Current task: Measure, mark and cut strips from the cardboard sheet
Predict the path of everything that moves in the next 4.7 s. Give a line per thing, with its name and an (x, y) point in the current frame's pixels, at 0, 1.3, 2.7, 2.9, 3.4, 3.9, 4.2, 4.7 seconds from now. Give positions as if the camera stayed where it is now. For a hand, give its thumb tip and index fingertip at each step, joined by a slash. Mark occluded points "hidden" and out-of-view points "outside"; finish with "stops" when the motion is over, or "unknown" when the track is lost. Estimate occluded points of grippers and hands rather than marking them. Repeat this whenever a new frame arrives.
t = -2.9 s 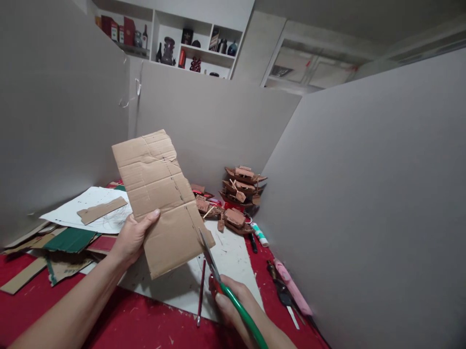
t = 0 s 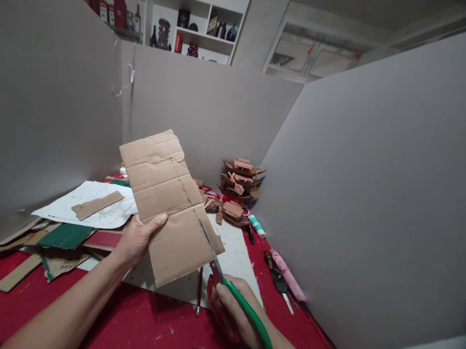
large brown cardboard sheet: (169, 207) (173, 214) (175, 225) (177, 227) (177, 230) (172, 227) stops
left hand: (167, 216)/(166, 202) (174, 224)/(177, 215) (174, 224)/(175, 213) (175, 227)/(178, 216) (176, 225)/(176, 212) (171, 221)/(170, 207) (171, 220)/(170, 208) (174, 225)/(177, 217)
right hand: (215, 284)/(217, 310) (211, 281)/(214, 307) (209, 282)/(207, 297) (209, 282)/(212, 305) (215, 282)/(222, 317) (228, 274)/(218, 304) (229, 276)/(224, 312) (223, 275)/(221, 315)

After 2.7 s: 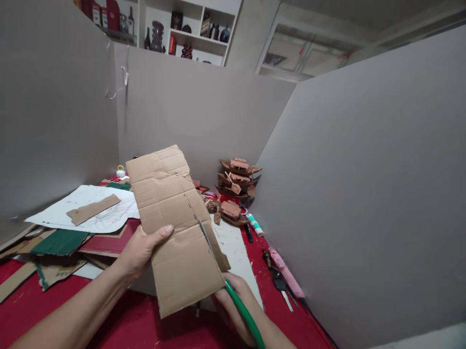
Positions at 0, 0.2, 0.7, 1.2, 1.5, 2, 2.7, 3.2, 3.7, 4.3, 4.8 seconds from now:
large brown cardboard sheet: (175, 228) (176, 230) (177, 233) (172, 230) (170, 228) (172, 231) (188, 248) (189, 247) (189, 246) (188, 252) (188, 254)
left hand: (173, 227)/(175, 215) (175, 230)/(177, 219) (176, 228)/(175, 214) (171, 225)/(169, 210) (171, 223)/(169, 210) (174, 228)/(176, 219) (184, 240)/(186, 232) (184, 242)/(185, 229) (185, 242)/(183, 224) (179, 231)/(179, 223) (181, 234)/(178, 220)
right hand: (211, 285)/(209, 300) (211, 285)/(214, 307) (217, 285)/(225, 320) (229, 275)/(220, 306) (230, 278)/(226, 314) (224, 277)/(224, 317) (226, 273)/(203, 276) (230, 276)/(205, 280) (229, 276)/(215, 300) (228, 276)/(210, 291) (227, 276)/(211, 290)

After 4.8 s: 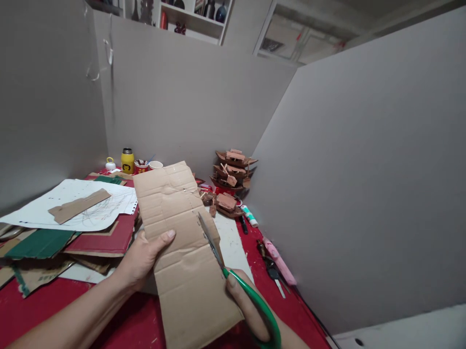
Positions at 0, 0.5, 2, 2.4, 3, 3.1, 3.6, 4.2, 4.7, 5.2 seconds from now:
large brown cardboard sheet: (184, 251) (185, 251) (187, 264) (190, 269) (191, 270) (189, 271) (195, 275) (191, 275) (196, 278) (183, 278)
green and orange scissors: (226, 271) (231, 269) (224, 274) (227, 273) (227, 275) (225, 277) (229, 276) (226, 277) (228, 273) (218, 276)
right hand: (226, 273)/(208, 286) (231, 268)/(219, 297) (209, 282)/(200, 291) (206, 288)/(203, 286) (208, 280)/(204, 290) (206, 284)/(203, 292) (208, 285)/(202, 281) (205, 290)/(201, 287) (207, 280)/(202, 282) (194, 290)/(191, 290)

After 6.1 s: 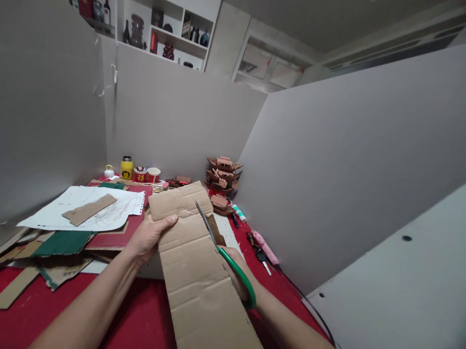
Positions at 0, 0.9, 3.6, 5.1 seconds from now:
large brown cardboard sheet: (195, 268) (196, 265) (191, 261) (176, 254)
green and orange scissors: (221, 252) (220, 248) (232, 234) (237, 225)
narrow ragged cardboard strip: hidden hidden (259, 262) (221, 209)
left hand: (181, 217)/(175, 203) (183, 217)/(178, 204) (197, 233)/(196, 230) (191, 231)/(179, 209)
right hand: (205, 252)/(199, 260) (204, 249)/(200, 255) (218, 237)/(217, 243) (228, 236)/(231, 229)

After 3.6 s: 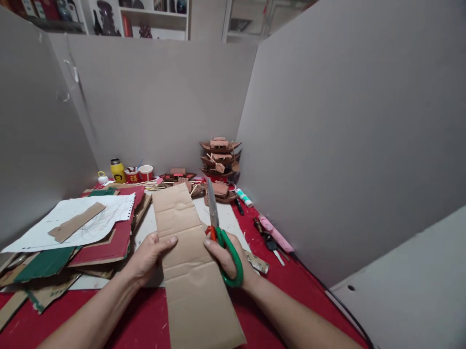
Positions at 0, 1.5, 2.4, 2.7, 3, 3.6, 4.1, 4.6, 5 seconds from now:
large brown cardboard sheet: (189, 262) (172, 256) (167, 250) (167, 250) (167, 250) (167, 250) (176, 250) (174, 247) (181, 258)
green and orange scissors: (218, 233) (225, 225) (215, 242) (219, 229) (237, 230) (236, 239) stops
narrow ragged cardboard strip: (256, 262) (206, 204) (37, 191) hidden hidden hidden hidden hidden hidden
left hand: (178, 236)/(182, 231) (172, 235)/(160, 211) (60, 191)/(51, 185) (144, 229)/(140, 204) (162, 243)/(156, 222) (166, 248)/(160, 226) (168, 241)/(160, 226) (169, 236)/(150, 214) (177, 245)/(179, 234)
right hand: (204, 238)/(207, 243) (219, 233)/(224, 223) (203, 247)/(212, 243) (220, 233)/(218, 229) (235, 231)/(238, 232) (210, 238)/(211, 231) (189, 258)/(189, 242) (194, 233)/(193, 225) (195, 242)/(194, 250)

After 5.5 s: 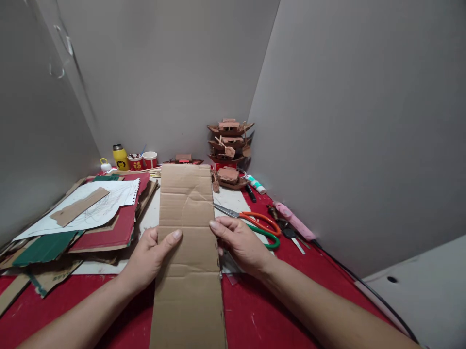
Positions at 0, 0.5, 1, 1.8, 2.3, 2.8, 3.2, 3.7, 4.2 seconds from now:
large brown cardboard sheet: (188, 250) (196, 253) (202, 254) (168, 255) (174, 252) (174, 245) (175, 245) (176, 250) (180, 254)
red pencil: hidden hidden hidden (219, 249) (223, 259) (218, 234) (219, 237) (224, 243) (240, 222)
clear plastic ruler: (230, 271) (230, 271) (230, 271) (230, 271) (230, 271) (212, 229) (210, 226) (215, 224) (228, 211)
left hand: (185, 233)/(192, 230) (195, 248)/(204, 250) (199, 257)/(205, 263) (168, 220)/(157, 202) (168, 219)/(156, 201) (164, 218)/(155, 197) (164, 219)/(155, 197) (168, 220)/(158, 200) (171, 227)/(166, 206)
right hand: (208, 222)/(210, 238) (222, 210)/(218, 223) (244, 195)/(239, 211) (229, 245)/(213, 245) (232, 245)/(229, 250) (215, 243)/(216, 234) (226, 249)/(223, 243) (235, 241)/(232, 242) (249, 229)/(246, 231)

